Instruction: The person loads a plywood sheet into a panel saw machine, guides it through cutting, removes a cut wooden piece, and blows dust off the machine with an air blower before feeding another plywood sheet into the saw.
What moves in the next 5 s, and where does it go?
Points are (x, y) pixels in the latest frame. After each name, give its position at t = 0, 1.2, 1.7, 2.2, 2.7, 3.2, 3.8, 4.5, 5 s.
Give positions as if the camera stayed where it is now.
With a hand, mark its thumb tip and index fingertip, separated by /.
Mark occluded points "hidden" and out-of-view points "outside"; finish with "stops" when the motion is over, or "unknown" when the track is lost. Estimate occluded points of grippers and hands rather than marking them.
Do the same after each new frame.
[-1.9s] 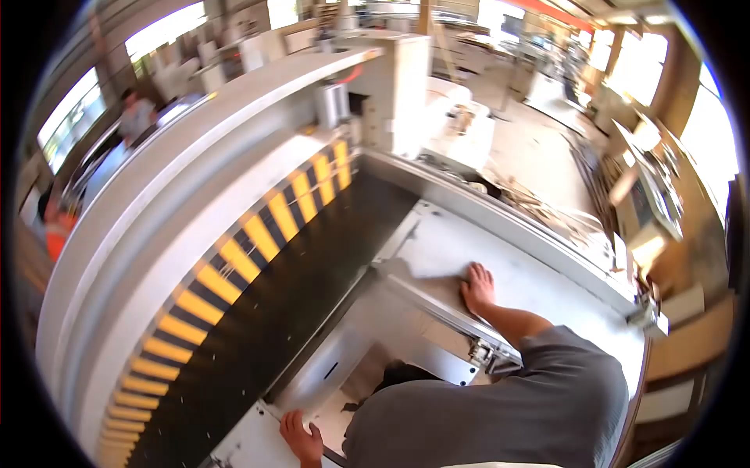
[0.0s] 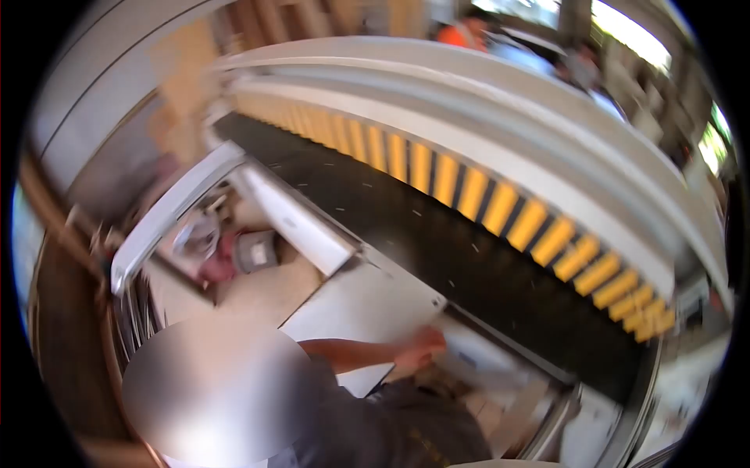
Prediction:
long thin dark plywood strip: hidden (549, 271) (474, 393) outside hidden hidden hidden hidden hidden
black plywood sheet with TRX print: hidden hidden (634, 350) (634, 350) hidden hidden (472, 236) (402, 161) hidden
left hand: (429, 355)/(443, 349) (556, 295)/(558, 275) (458, 390)/(467, 375) outside unknown
right hand: (552, 464)/outside (553, 463)/(567, 463) outside outside outside unknown

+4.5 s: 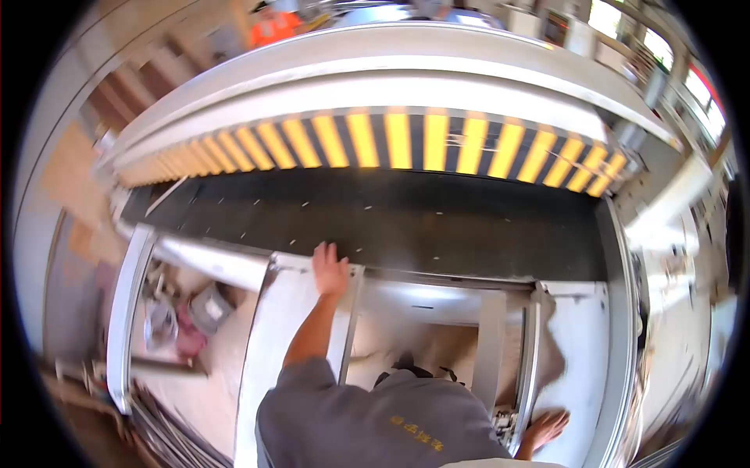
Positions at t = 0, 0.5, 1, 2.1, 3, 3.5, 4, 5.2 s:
black plywood sheet with TRX print: (152, 197) hidden hidden (294, 217) (341, 217) (327, 186) (313, 140) (254, 239)
left hand: (345, 260)/(332, 245) (354, 278)/(339, 262) (411, 263)/(402, 242) (299, 233)/(279, 228) (232, 265)/(213, 259) (243, 275)/(224, 268) (240, 269)/(222, 258) (300, 292)/(304, 262)
right hand: (551, 414)/(567, 412) (551, 412)/(568, 410) (553, 413)/(570, 411) (556, 386)/(572, 381) (408, 216)/(427, 200) (432, 219)/(455, 205) (453, 238)/(479, 219) (482, 372)/(507, 382)

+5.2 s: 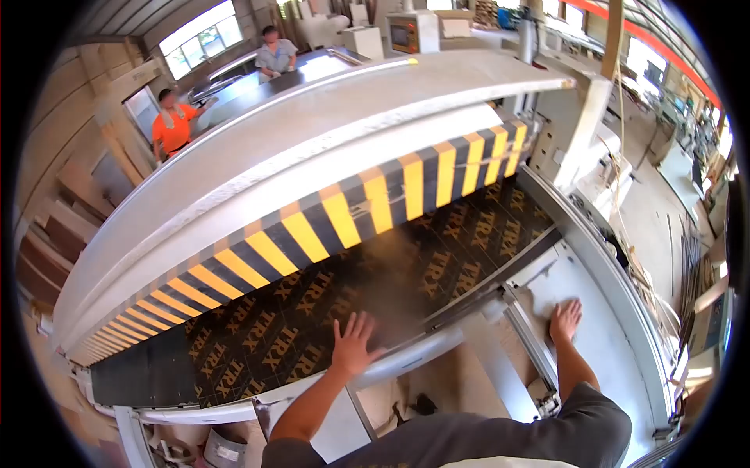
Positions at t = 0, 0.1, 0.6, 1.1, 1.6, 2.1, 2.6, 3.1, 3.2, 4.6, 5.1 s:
black plywood sheet with TRX print: (357, 292) (371, 287) (403, 282) (378, 269) (379, 273) (381, 262) (391, 267) (404, 273) (404, 273) (404, 273) hidden
left hand: (384, 348)/(372, 318) (383, 347)/(371, 317) (392, 308)/(372, 280) (381, 272)/(363, 253) (380, 273)/(359, 259) (378, 262)/(358, 247) (378, 258)/(363, 240) (416, 292)/(401, 273) (413, 317)/(400, 298) (370, 404)/(359, 389) (362, 412)/(353, 396)
right hand: (557, 305)/(576, 298) (563, 310)/(582, 304) (581, 328)/(599, 321) (576, 331)/(597, 323) unknown

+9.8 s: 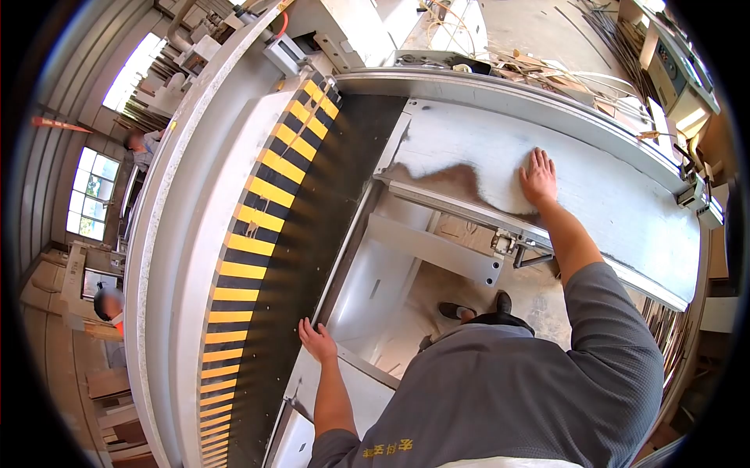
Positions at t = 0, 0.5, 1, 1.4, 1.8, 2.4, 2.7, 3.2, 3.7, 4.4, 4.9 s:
long thin dark plywood strip: hidden hidden hidden hidden hidden hidden hidden (312, 236) (444, 293) (614, 221) hidden

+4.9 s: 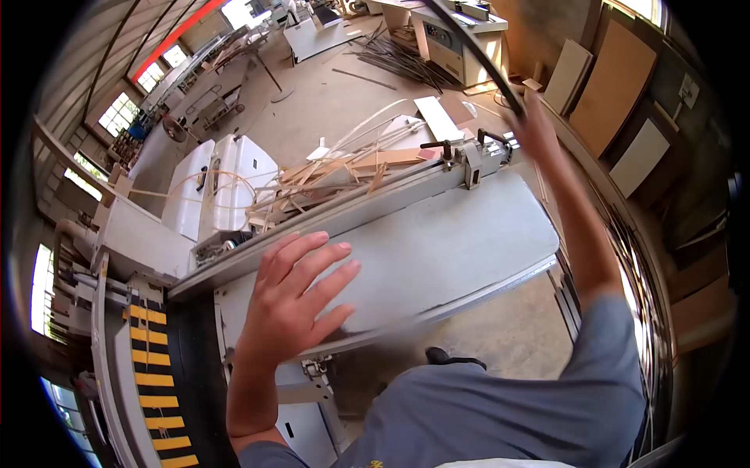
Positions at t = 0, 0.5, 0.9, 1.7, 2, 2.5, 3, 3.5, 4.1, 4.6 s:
small light wood scrap: hidden hidden hidden hidden hidden hidden (378, 173) (328, 200) (234, 304) (297, 264)
left hand: (342, 303)/(343, 267) (295, 462)/(289, 461) outside outside outside outside outside outside outside outside
right hand: (507, 119)/(524, 108) (351, 229)/(342, 198) (355, 298)/(352, 273) (354, 300)/(351, 278) (354, 301)/(353, 278) (368, 305)/(358, 283) (383, 174)/(377, 163) (326, 204)/(322, 196) (231, 321)/(230, 317) (303, 264)/(299, 255)

